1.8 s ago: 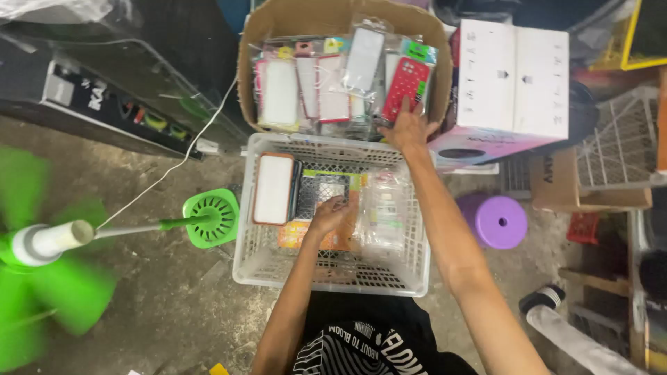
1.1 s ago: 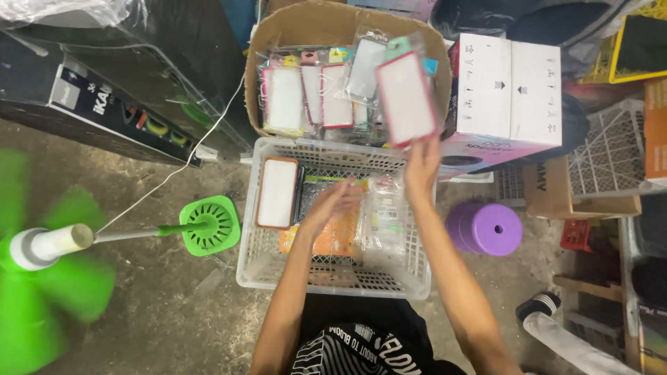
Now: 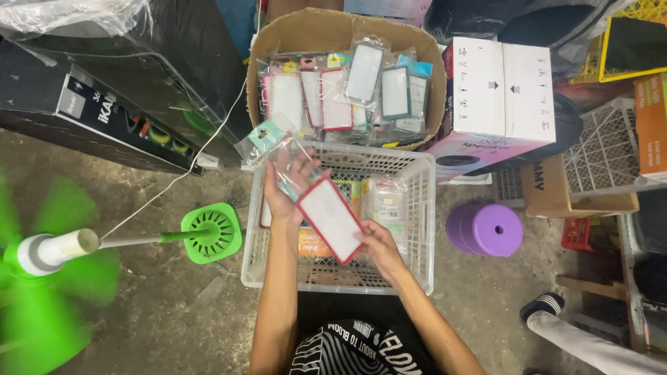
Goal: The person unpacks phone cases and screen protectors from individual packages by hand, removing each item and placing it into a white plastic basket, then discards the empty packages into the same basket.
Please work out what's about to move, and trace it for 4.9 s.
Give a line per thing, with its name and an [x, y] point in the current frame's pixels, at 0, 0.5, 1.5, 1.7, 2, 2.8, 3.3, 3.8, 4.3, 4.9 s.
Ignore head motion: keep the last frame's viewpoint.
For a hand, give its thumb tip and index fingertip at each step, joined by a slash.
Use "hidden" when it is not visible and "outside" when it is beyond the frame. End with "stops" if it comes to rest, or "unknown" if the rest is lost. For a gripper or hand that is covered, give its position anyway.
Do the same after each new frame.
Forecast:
red phone case: [332, 219] [362, 228] [277, 188] stops
clear bag with mint tag: [292, 169] [258, 182] [234, 194] [247, 194] [300, 182] [387, 207] [393, 202] [389, 200] [387, 209] [387, 209]
left hand: [265, 161]/[288, 136] [219, 171]/[241, 141] [196, 191]/[220, 163] [208, 186]/[231, 160] [277, 171]/[290, 158] [385, 224]/[368, 200] [397, 248]/[393, 198] [385, 233]/[385, 191] [347, 112]/[341, 92] [355, 109]/[356, 107]
right hand: [360, 239]/[357, 227] [372, 233]/[366, 218] [291, 216]/[293, 186] [305, 202]/[303, 186] [329, 212]/[324, 216] [397, 244]/[404, 228] [406, 244]/[401, 233] [393, 245]/[393, 232] [390, 237]/[389, 224] [387, 229]/[380, 219]

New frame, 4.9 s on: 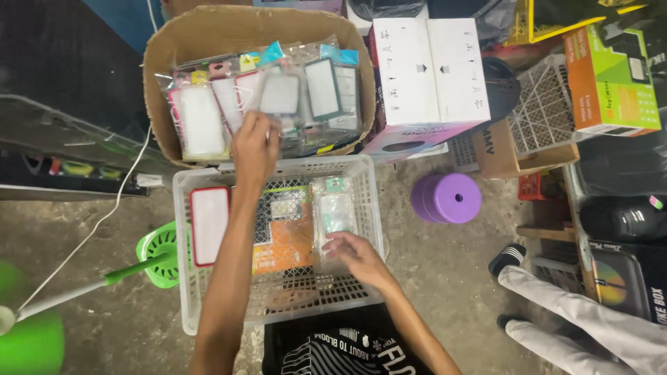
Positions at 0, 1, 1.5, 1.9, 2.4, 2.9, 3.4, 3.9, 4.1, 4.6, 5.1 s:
navy blue phone case: [279, 94] [244, 237] [234, 220] [245, 211] [244, 216] [266, 239] [263, 237] [238, 226] [218, 226] stops
clear bag with white lettering: [279, 91] [243, 237] [232, 219] [245, 211] [246, 213] [259, 234] [128, 223] [31, 332] [57, 340] [78, 323] [325, 224]
left hand: [274, 128]/[273, 126] [205, 238]/[259, 216] [184, 236]/[240, 193] [211, 224]/[253, 186] [220, 239]/[257, 189] [259, 295]/[258, 204] [134, 259]/[149, 196] [8, 359]/[14, 300] [31, 362]/[46, 302] [73, 337]/[92, 283] [310, 239]/[303, 220]
right hand: [333, 250]/[326, 239] [279, 286]/[286, 251] [294, 274]/[292, 263] [297, 250]/[291, 243] [300, 247]/[286, 234] [298, 261]/[275, 233] [304, 247]/[294, 230] [255, 251]/[258, 220] [234, 255]/[240, 221] [232, 257]/[248, 219] [334, 255]/[347, 231]

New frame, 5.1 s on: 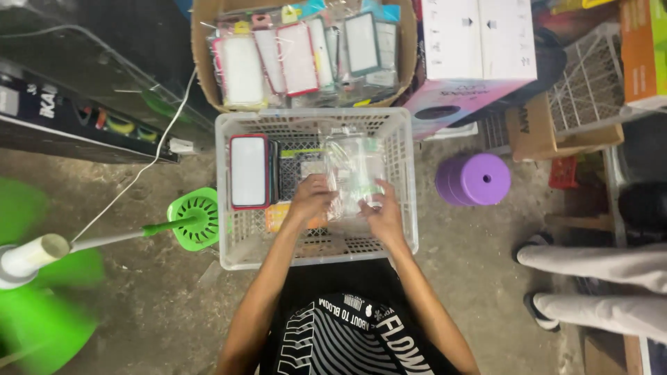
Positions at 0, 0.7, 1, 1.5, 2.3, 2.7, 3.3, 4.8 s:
clear bag with white lettering: [350, 175] [374, 168] [371, 162] [371, 162] [371, 162] [371, 162] [371, 162] hidden
red case in yellow-tag bag: [297, 59] [297, 59] [287, 58] [289, 48] [300, 138] [331, 188] [322, 190] [360, 188]
left hand: [334, 192]/[327, 176] [332, 119]/[332, 120] [289, 71]/[265, 78] [293, 61]/[285, 57] [308, 163]/[294, 138] [314, 185]/[321, 178] [303, 179]/[310, 175] [353, 195]/[351, 191]
right hand: [358, 205]/[371, 184] [368, 216]/[379, 186] [369, 214]/[378, 185] [366, 199]/[364, 177] [327, 181]/[322, 181] [357, 182]/[344, 161] [352, 187]/[344, 163] [376, 201]/[383, 184]

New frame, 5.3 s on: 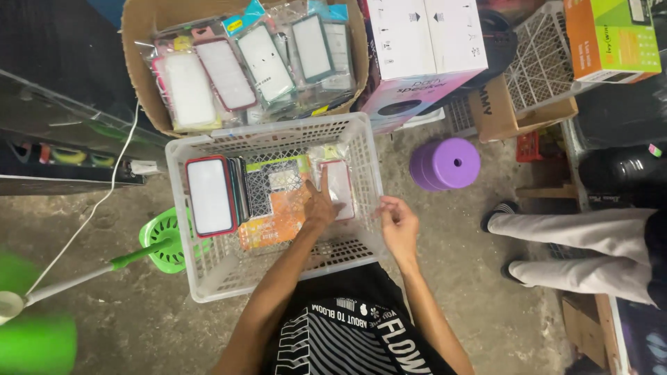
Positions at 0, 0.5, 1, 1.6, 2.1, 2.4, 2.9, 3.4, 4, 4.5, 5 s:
maroon phone case: [225, 75] [225, 75] [225, 75] [221, 68] [204, 124] [217, 169] [243, 224] [226, 192] [210, 197] stops
clear bag with pink tag: [222, 69] [222, 69] [222, 69] [218, 62] [191, 114] [203, 163] [113, 176] outside [191, 224] [316, 193] [289, 192]
left hand: [343, 208]/[320, 166] [345, 219]/[329, 171] [342, 211]/[327, 174] [236, 84]/[214, 81] [224, 154]/[226, 112] [228, 188]/[243, 157] [149, 195]/[138, 164] [52, 278]/[16, 262] [203, 243]/[204, 218] [303, 197]/[303, 190] [287, 205]/[282, 197]
right hand: [380, 208]/[380, 199] [363, 215]/[378, 187] [364, 214]/[376, 189] [362, 209]/[372, 188] [298, 207]/[290, 189] [269, 210]/[262, 206] [284, 239]/[284, 238] [249, 224]/[248, 196] [262, 213]/[257, 209] [374, 206]/[369, 201] [376, 205]/[369, 200]

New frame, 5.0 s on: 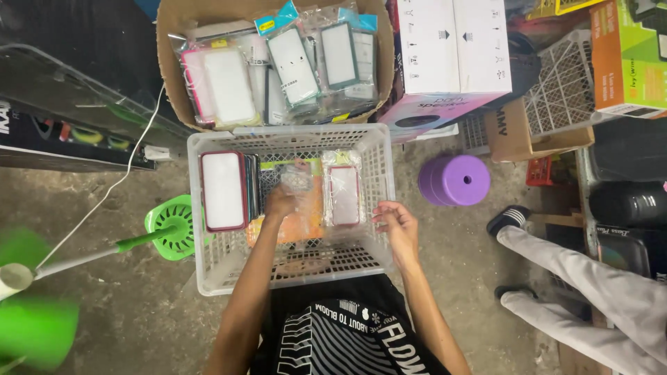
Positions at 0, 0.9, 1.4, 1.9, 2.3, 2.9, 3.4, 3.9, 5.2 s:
red case in yellow-tag bag: [344, 195] [342, 189] [344, 186] [362, 184] [354, 188] [349, 180] [340, 193] stops
clear bag with pink tag: [298, 187] [302, 190] [302, 192] [328, 185] [337, 170] [332, 158] hidden hidden hidden
dark green phone case: [293, 66] [293, 66] [293, 66] [293, 66] [293, 66] [293, 66] [293, 48] [293, 87] [286, 200]
clear bag with blue header: [290, 57] [290, 57] [290, 57] [290, 57] [290, 57] [290, 57] [290, 38] [282, 71] [203, 173]
left hand: [295, 200]/[291, 192] [298, 199]/[305, 193] [297, 207]/[297, 199] [327, 197]/[327, 187] [343, 192]/[323, 173] [302, 78]/[292, 75] [299, 69]/[291, 68] [311, 130]/[297, 114] [149, 150]/[160, 140]
right hand: [385, 210]/[379, 204] [333, 199]/[350, 183] [330, 199]/[358, 172] [351, 202]/[380, 167] [340, 206]/[366, 176] [335, 194]/[360, 166] [330, 180]/[337, 163] [329, 147]/[322, 137] [317, 204]/[311, 196]

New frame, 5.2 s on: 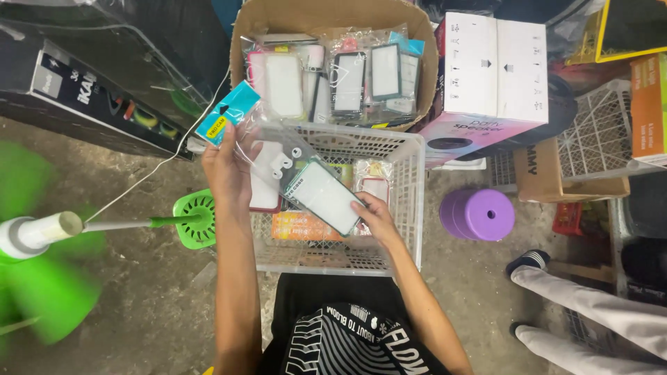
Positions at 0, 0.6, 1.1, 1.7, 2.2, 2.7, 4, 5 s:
red case in yellow-tag bag: [373, 194] [373, 194] [373, 194] [367, 193] [370, 196] [377, 187] [380, 186] [377, 172]
dark green phone case: [325, 196] [295, 172] [261, 169] stops
clear bag with blue header: [267, 154] [127, 180] [131, 199] [196, 202] [243, 203] [314, 196] [379, 167] [378, 149]
left hand: [226, 127]/[235, 121] [57, 194]/[64, 177] [72, 205]/[82, 194] [145, 191]/[152, 183] [198, 184]/[204, 177] [289, 168]/[295, 166] [356, 180]/[361, 191] [375, 210]/[383, 185]
right hand: [353, 203]/[347, 196] [309, 198]/[315, 170] [262, 213]/[278, 165] [353, 195]/[376, 180] [356, 205]/[381, 192] [367, 194]/[391, 179] [369, 197]/[399, 177] [376, 201]/[387, 185]

